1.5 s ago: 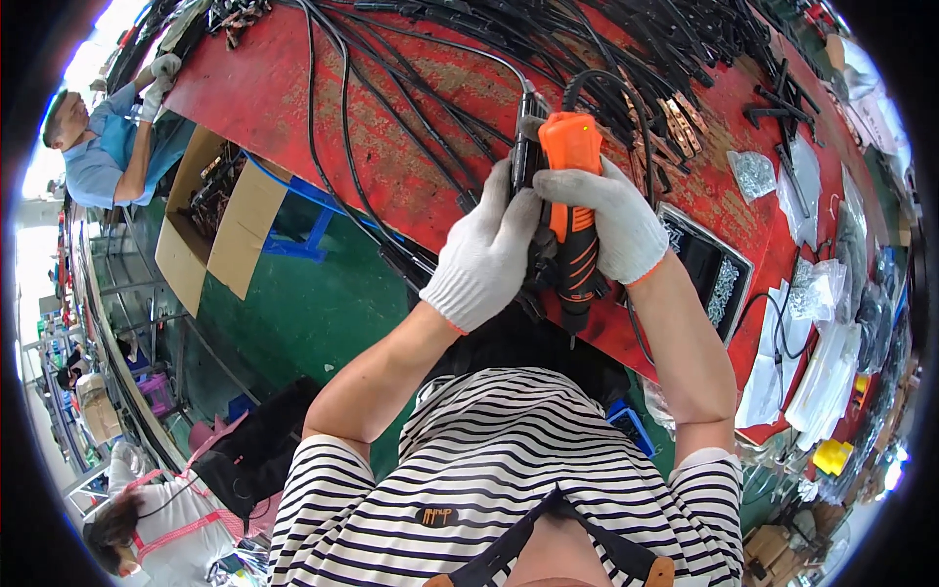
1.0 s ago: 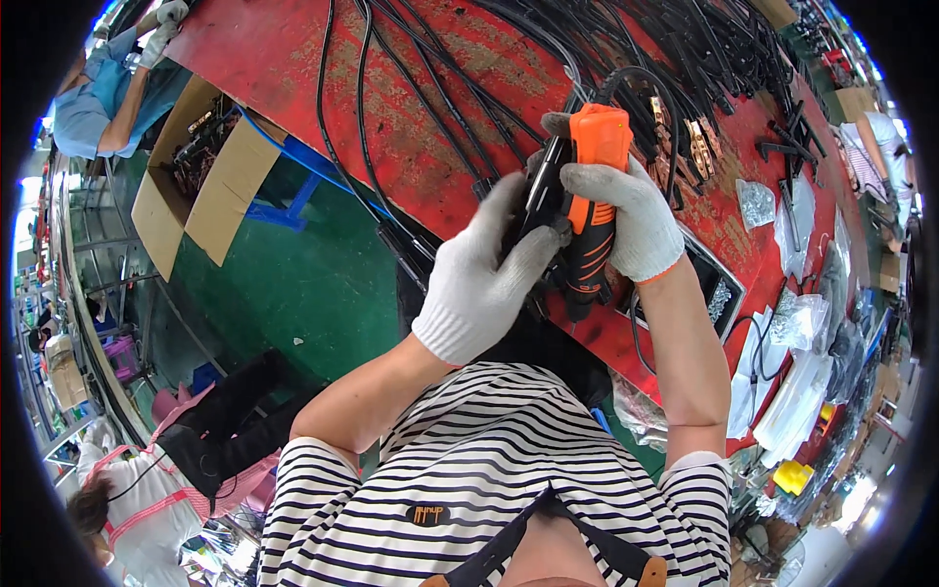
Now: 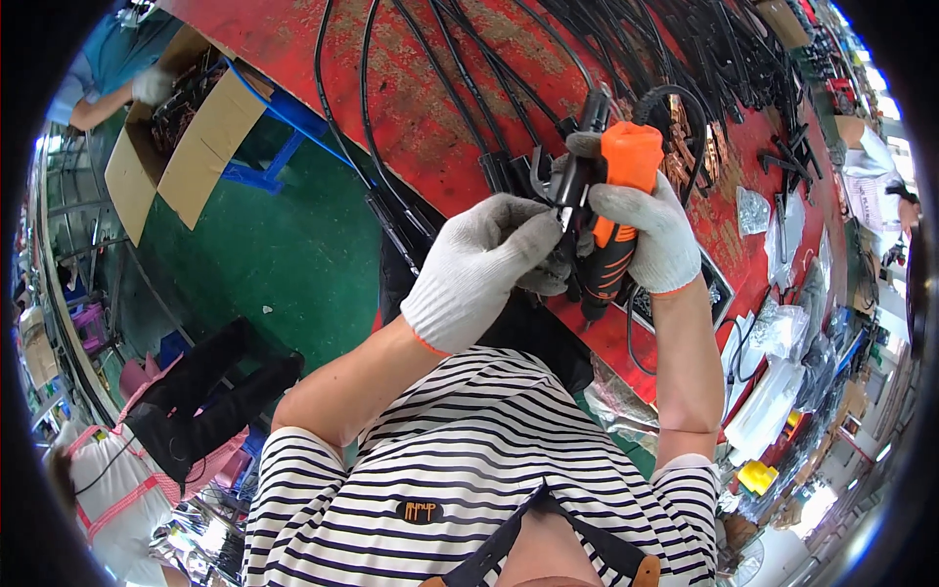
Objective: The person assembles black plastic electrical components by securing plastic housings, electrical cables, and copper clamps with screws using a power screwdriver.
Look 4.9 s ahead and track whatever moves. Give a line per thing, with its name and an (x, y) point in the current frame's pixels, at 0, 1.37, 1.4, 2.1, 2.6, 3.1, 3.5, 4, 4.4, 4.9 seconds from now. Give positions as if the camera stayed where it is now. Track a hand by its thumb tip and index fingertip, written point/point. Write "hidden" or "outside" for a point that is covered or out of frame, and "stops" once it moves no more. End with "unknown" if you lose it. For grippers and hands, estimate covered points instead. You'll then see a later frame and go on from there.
orange and black power screwdriver: (618, 217) (761, 270) (787, 285) (774, 383) (764, 384) (767, 379) (768, 371) (768, 370) (775, 380) (784, 371)
black electrode holder with cable: (577, 179) (566, 155) (565, 148) (603, 151) (609, 149) (604, 147) (605, 148) (602, 148) (604, 151) (598, 164)
left hand: (559, 233)/(549, 223) (559, 246)/(564, 248) (557, 240)/(563, 247) (585, 213)/(577, 210) (583, 207)/(580, 212) (579, 206)/(577, 205) (580, 205)/(577, 208) (578, 206)/(575, 206) (583, 212)/(575, 205) (586, 234)/(577, 228)
right hand: (602, 192)/(578, 145) (790, 259)/(770, 214) (834, 284)/(819, 241) (801, 389)/(810, 371) (784, 389)/(794, 383) (787, 382)/(797, 381) (788, 372)/(797, 369) (791, 372)/(799, 369) (801, 388)/(807, 380) (835, 418)/(835, 383)

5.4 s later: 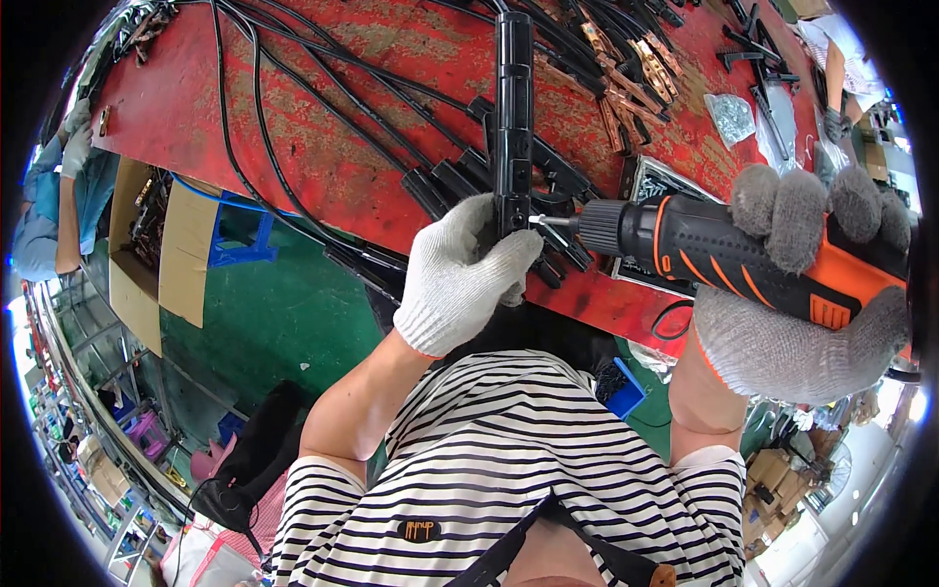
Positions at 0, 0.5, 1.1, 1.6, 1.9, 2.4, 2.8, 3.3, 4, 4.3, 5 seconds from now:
orange and black power screwdriver: (756, 261) (729, 251) (729, 237) (729, 244) (712, 230) (740, 241) (820, 273) (775, 236) (783, 231) (793, 237) (719, 196)
black electrode holder with cable: (512, 144) (521, 148) (527, 150) (526, 153) (525, 153) (517, 148) (469, 146) (473, 146) (472, 138) (493, 150) (507, 153)
left hand: (532, 237)/(522, 227) (534, 240)/(525, 230) (541, 233)/(532, 231) (539, 237)/(531, 239) (532, 237)/(526, 236) (527, 239)/(524, 228) (467, 180)/(491, 211) (499, 198)/(517, 210) (523, 201)/(519, 217) (537, 213)/(528, 227) (534, 233)/(526, 244)
right hand: (891, 353)/(877, 240) (878, 301)/(848, 179) (903, 266)/(840, 128) (745, 140)/(746, 63) (762, 227)/(744, 80) (875, 369)/(867, 180) (870, 293)/(865, 234) (802, 229)/(802, 194) (821, 223)/(816, 186) (885, 256)/(863, 202) (883, 222)/(838, 123)

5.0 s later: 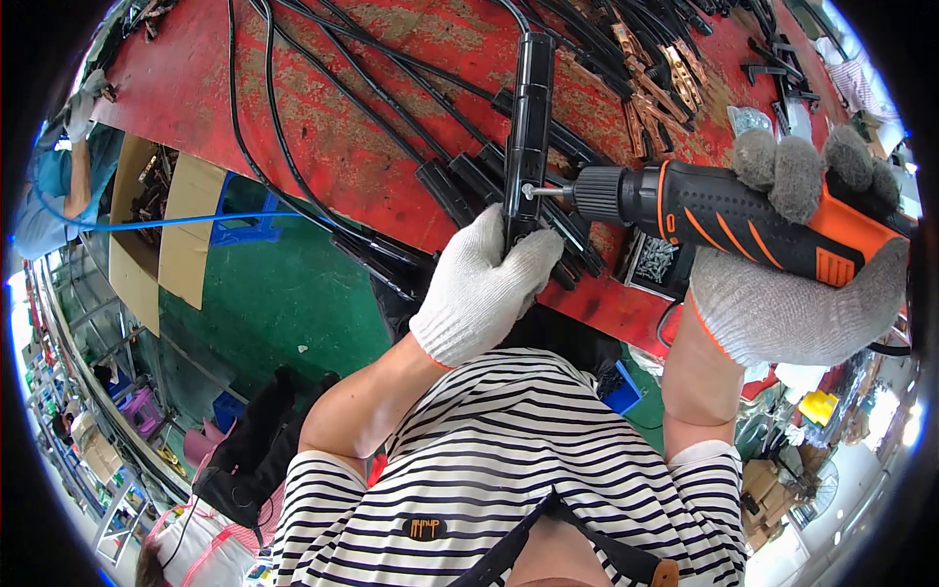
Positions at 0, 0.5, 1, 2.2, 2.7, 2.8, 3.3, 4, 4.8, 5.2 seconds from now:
orange and black power screwdriver: (748, 223) (760, 227) (764, 232) (848, 298) (821, 275) (822, 269) (717, 149) (704, 155) (685, 159) (658, 174)
black electrode holder with cable: (527, 150) (529, 149) (543, 149) (568, 162) stops
copper clamp on black cable: hidden hidden hidden (645, 95) (645, 95) (636, 89) (669, 104) (653, 117) (628, 133) (588, 150)
left hand: (554, 237)/(544, 247) (551, 236)/(544, 242) (551, 235)/(527, 242) (643, 307)/(634, 294) (531, 34)/(528, 17) (526, 40)/(527, 22) (505, 63)/(506, 48) (578, 21)/(533, 29) outside/(526, 14) outside
right hand: (900, 273)/(871, 169) (896, 299)/(873, 185) (892, 294)/(856, 157) (888, 358)/(899, 285) (866, 299)/(864, 247) (861, 286)/(859, 235) (698, 125)/(678, 104) (689, 140)/(677, 126) (692, 105)/(626, 87) (661, 131)/(602, 107)

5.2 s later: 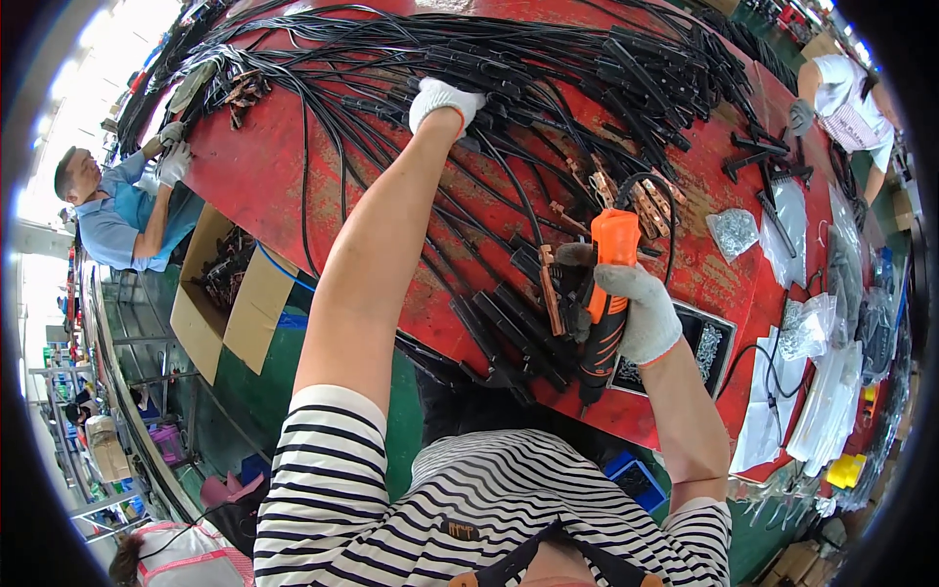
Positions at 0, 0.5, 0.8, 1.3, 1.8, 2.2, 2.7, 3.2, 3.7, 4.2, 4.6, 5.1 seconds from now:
orange and black power screwdriver: (607, 301) (594, 319) (567, 336) (563, 340) (559, 343) (544, 350) (545, 342) (544, 349) (536, 330) (502, 320) (527, 313) (664, 329)
black electrode holder housing with cable: (458, 97) (443, 158) (483, 253) (499, 298) (496, 293) (494, 313) (489, 297) (495, 301) (476, 291) (459, 307) (476, 308) (479, 291)
copper clamp on black cable: (553, 291) (541, 321) (516, 343) (512, 372) (514, 370) (496, 381) (502, 380) (504, 381) hidden hidden hidden hidden
left hand: (478, 96)/(435, 95) (454, 131)/(463, 153) (498, 233)/(508, 255) (515, 282)/(532, 296) (502, 285)/(520, 295) (480, 281)/(523, 297) (476, 290)/(506, 298) (491, 292)/(518, 298) (495, 305)/(474, 294) (466, 334)/(478, 322) (492, 361)/(504, 371) (497, 362)/(501, 348)
right hand: (604, 270)/(569, 255) (589, 304)/(555, 273) (550, 322)/(533, 297) (545, 310)/(536, 296) (543, 309)/(537, 304) (514, 335)/(516, 323) (511, 326)/(516, 318) (513, 334)/(516, 331) (506, 323)/(505, 301) (464, 306)/(462, 292) (500, 289)/(485, 270) (713, 277)/(670, 245)

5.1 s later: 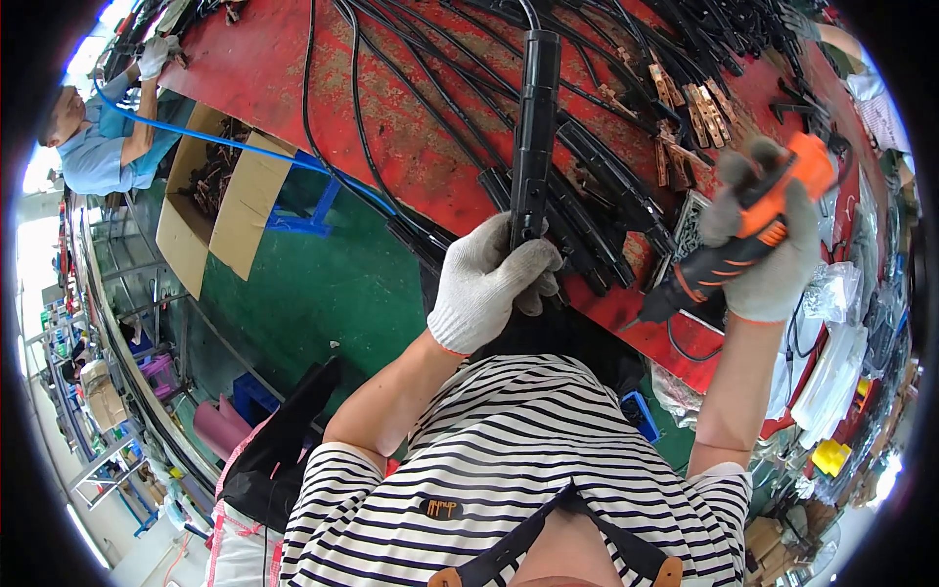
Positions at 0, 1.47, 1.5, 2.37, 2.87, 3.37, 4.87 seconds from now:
orange and black power screwdriver: (741, 235) (824, 348) (824, 348) (825, 327) (832, 334) (816, 302) (730, 246)
black electrode holder housing with cable: (533, 154) (564, 127) (564, 127) (565, 126) (566, 126) (567, 154) (576, 162)
left hand: (544, 245)/(545, 232) (551, 196)/(556, 195) (552, 196)/(556, 194) (552, 197)/(557, 193) (558, 199)/(563, 200) (577, 233)/(573, 222) (584, 240)/(582, 243)
right hand: (799, 188)/(753, 146) (846, 344)/(854, 335) (846, 345)/(854, 336) (846, 319)/(855, 316) (863, 338)/(867, 322) unknown

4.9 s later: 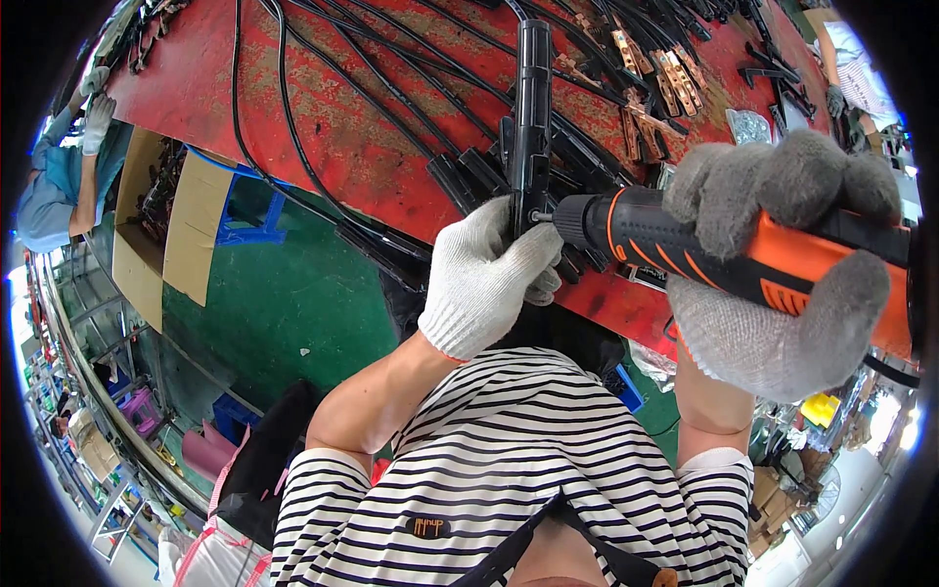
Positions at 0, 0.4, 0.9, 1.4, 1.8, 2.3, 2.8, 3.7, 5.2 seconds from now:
orange and black power screwdriver: (741, 252) (732, 245) (812, 269) (788, 240) (780, 230) (797, 246) (783, 228) (723, 188) (786, 209)
black electrode holder housing with cable: (531, 144) (528, 142) (511, 128) (520, 126) (519, 133) (514, 135) (513, 145) (513, 147) (521, 143)
left hand: (550, 231)/(547, 233) (541, 223)/(541, 226) (491, 178)/(513, 204) (509, 191)/(516, 197) (522, 199)/(525, 200) (522, 204)/(521, 211) (537, 222)/(526, 226) (538, 229)/(527, 238) (552, 234)/(554, 235)
right hand: (897, 316)/(873, 173) (879, 313)/(860, 187) (855, 282)/(856, 242) (816, 235)/(817, 204) (809, 225)/(809, 196) (845, 253)/(838, 214) (898, 269)/(870, 196) (883, 189)/(816, 77) unknown

